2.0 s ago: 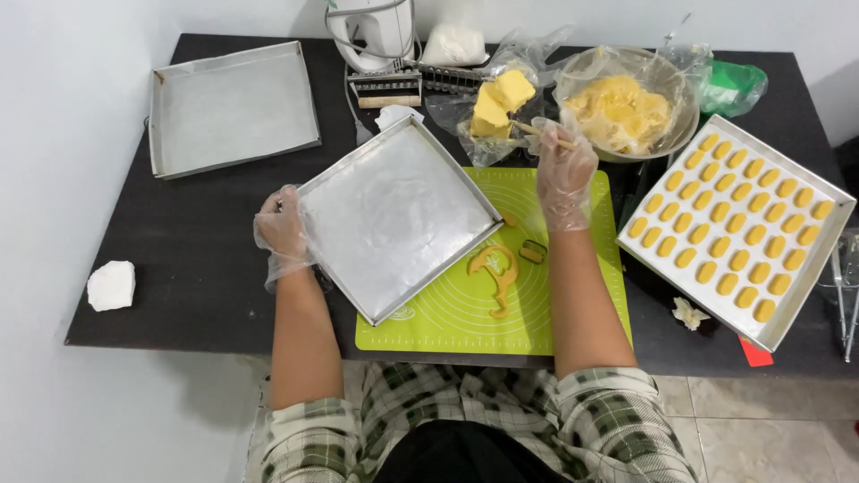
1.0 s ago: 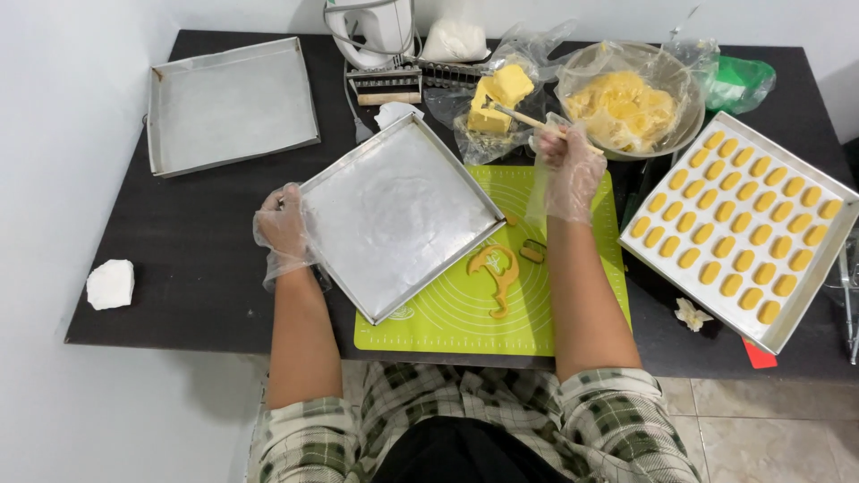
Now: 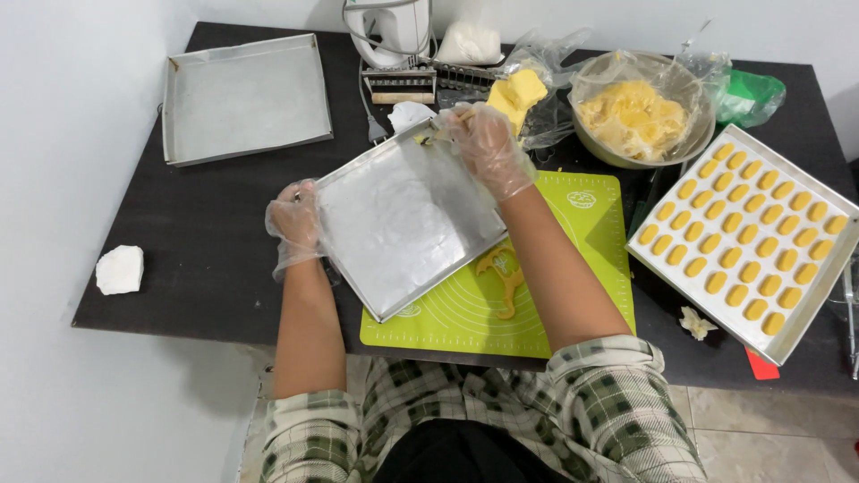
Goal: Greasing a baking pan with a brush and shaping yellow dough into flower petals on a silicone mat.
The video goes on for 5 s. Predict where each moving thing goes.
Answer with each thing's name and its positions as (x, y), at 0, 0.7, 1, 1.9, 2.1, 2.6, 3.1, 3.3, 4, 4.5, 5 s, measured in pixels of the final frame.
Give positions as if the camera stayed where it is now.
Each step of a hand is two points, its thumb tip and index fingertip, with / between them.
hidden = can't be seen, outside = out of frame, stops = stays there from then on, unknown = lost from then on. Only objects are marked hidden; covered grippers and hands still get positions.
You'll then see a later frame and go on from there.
small wooden-handled brush: (447, 126) (424, 141) (446, 126) (459, 145) (463, 132) (468, 135) (478, 197) (494, 201) (452, 150) (511, 203) (490, 189)
right hand: (439, 118)/(448, 132) (418, 137)/(421, 138) (442, 117)/(455, 129) (446, 130)/(462, 142) (489, 122)/(457, 117) (458, 132)/(467, 124) (471, 207)/(474, 196) (500, 211)/(498, 211) (463, 146)/(459, 136) (501, 198)/(517, 215) (491, 191)/(501, 197)

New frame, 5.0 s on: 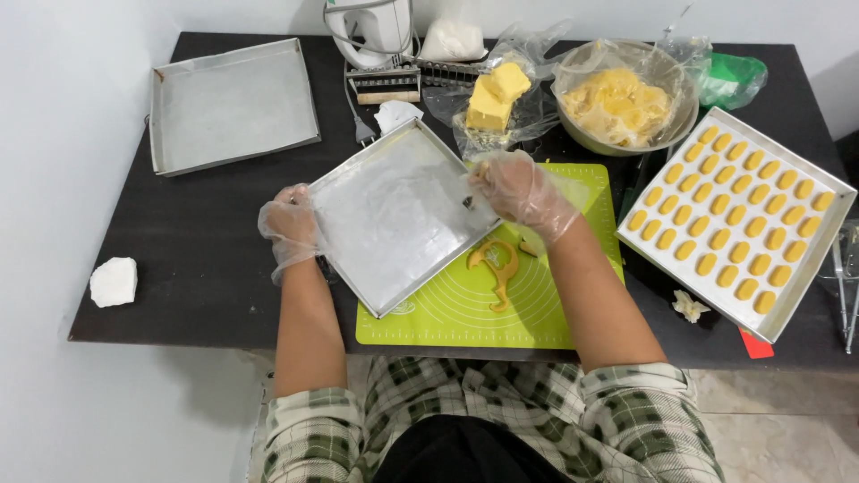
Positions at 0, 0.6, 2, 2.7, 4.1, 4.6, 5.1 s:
small wooden-handled brush: (478, 184) (485, 195) (411, 168) (432, 126) (426, 137) (406, 140) (363, 168)
left hand: (299, 190)/(298, 191) (300, 189)/(297, 191) (296, 190)/(295, 191) (298, 190)/(297, 192) (297, 191)/(294, 193) (300, 190)/(298, 192) (275, 183)/(301, 189)
right hand: (478, 186)/(489, 191) (492, 171)/(496, 198) (412, 173)/(409, 163) (429, 116)/(443, 141) (426, 123)/(433, 144) (403, 141)/(410, 155) (362, 174)/(369, 173)

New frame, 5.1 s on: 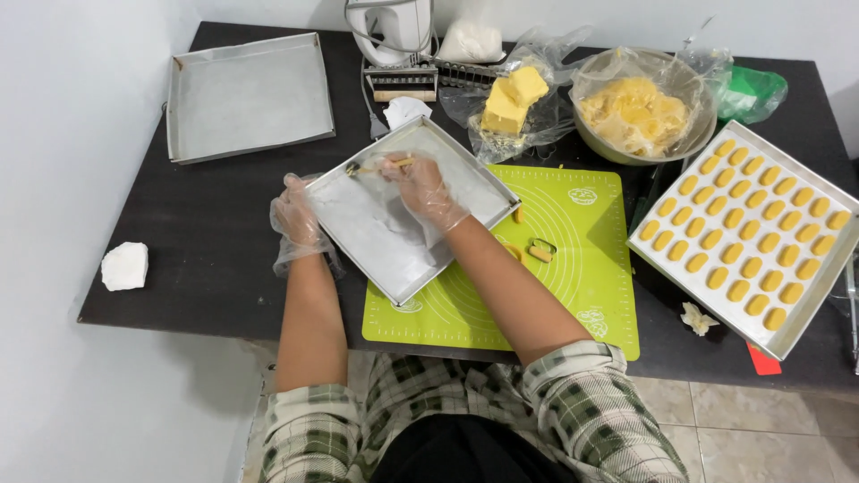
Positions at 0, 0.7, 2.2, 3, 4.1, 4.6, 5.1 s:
square metal baking pan: (409, 209) (414, 191) (416, 190) (412, 199) (410, 206) stops
small wooden-handled brush: (381, 165) (373, 166) (359, 202) (451, 143) (454, 154) (466, 179) (573, 110)
right hand: (380, 171)/(387, 171) (377, 162)/(377, 162) (359, 203)/(359, 202) (465, 135)/(472, 130) (447, 137)/(451, 154) (452, 172)/(469, 187) (575, 111)/(575, 98)

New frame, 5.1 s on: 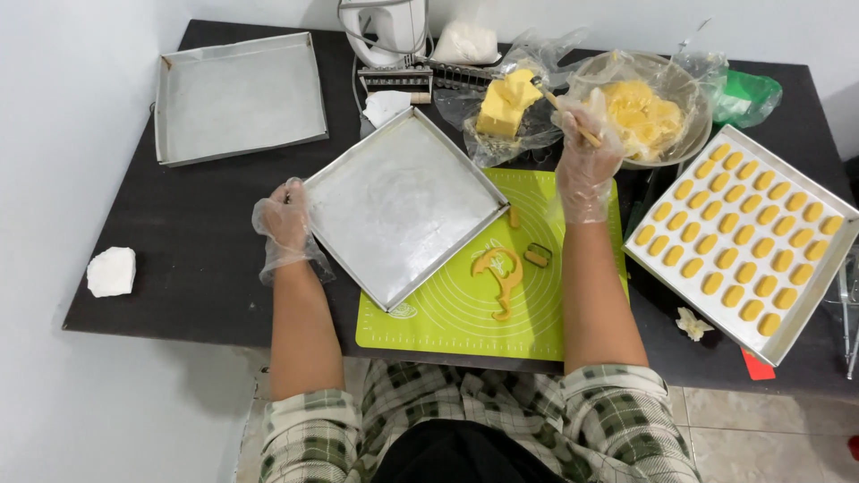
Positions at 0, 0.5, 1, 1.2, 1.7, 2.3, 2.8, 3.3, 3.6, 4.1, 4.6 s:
small wooden-handled brush: (566, 114) (556, 119) (550, 127) (496, 145) (466, 169) (463, 169) (483, 191) (472, 194) (471, 213) (485, 206) (489, 197)
right hand: (568, 114)/(569, 102) (555, 128)/(562, 123) (556, 116)/(550, 125) (487, 127)/(492, 133) (469, 161)/(480, 163) (445, 159)/(461, 164) (471, 188)/(479, 188) (461, 177)/(466, 184) (468, 211)/(473, 215) (479, 203)/(488, 205) (487, 195)/(501, 200)

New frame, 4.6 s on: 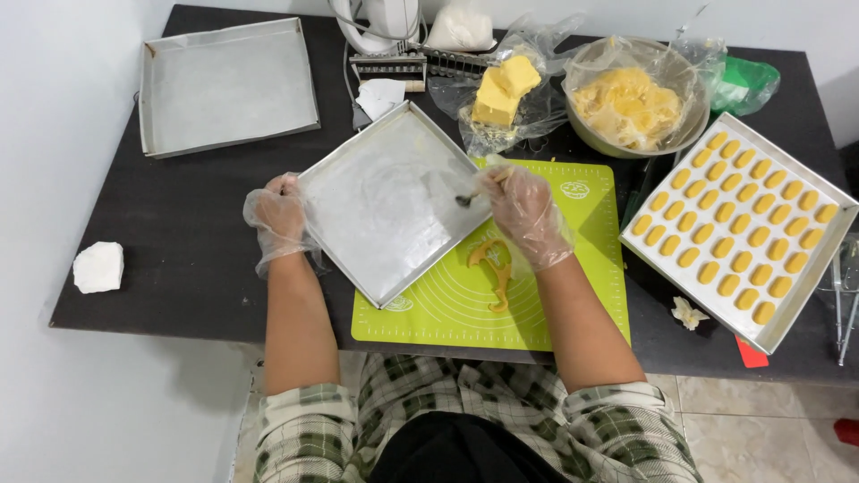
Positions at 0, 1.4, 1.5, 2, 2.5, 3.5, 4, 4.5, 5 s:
small wooden-handled brush: (485, 186) (466, 190) (448, 201) (448, 198) (453, 181) (438, 126) (428, 125) (420, 116) (472, 150)
right hand: (483, 184)/(497, 189) (465, 194)/(465, 195) (448, 197)/(450, 203) (447, 191)/(448, 202) (460, 179)/(463, 183) (447, 130)/(448, 134) (429, 129)/(431, 127) (418, 127)/(426, 128) (472, 151)/(482, 160)

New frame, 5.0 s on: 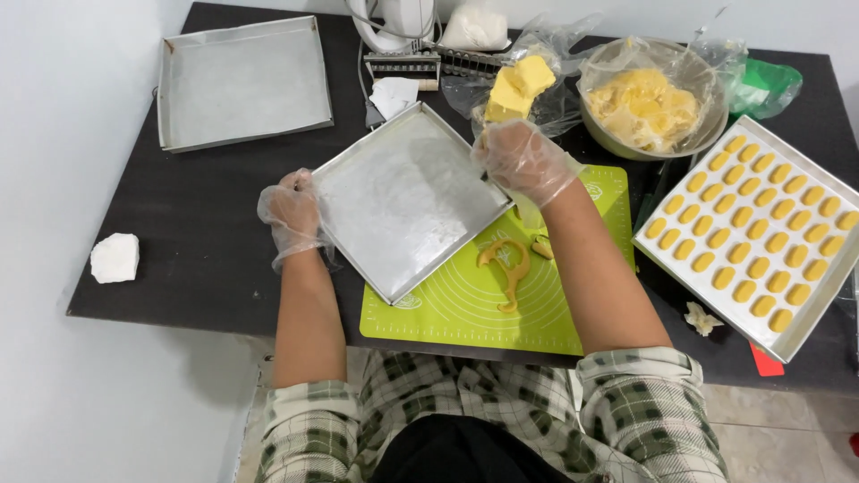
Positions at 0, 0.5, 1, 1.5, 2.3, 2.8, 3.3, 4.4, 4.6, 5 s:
small wooden-handled brush: (486, 153) (465, 144) (480, 156) (489, 116) (559, 129) (575, 112) (566, 112) (343, 191) (357, 179) (362, 208)
left hand: (301, 174)/(299, 175) (304, 174)/(302, 175) (303, 175)/(300, 176) (306, 172)/(303, 172) (307, 171)/(305, 175) (307, 172)/(305, 174) (302, 168)/(302, 171) (308, 174)/(314, 180) (305, 176)/(309, 182) (314, 180)/(316, 194)
right hand: (486, 154)/(496, 162) (449, 133)/(458, 143) (483, 164)/(483, 168) (477, 116)/(476, 105) (564, 118)/(564, 118) (569, 106)/(574, 107) (571, 102)/(567, 108) (337, 191)/(341, 190) (340, 173)/(347, 184) (353, 206)/(360, 210)

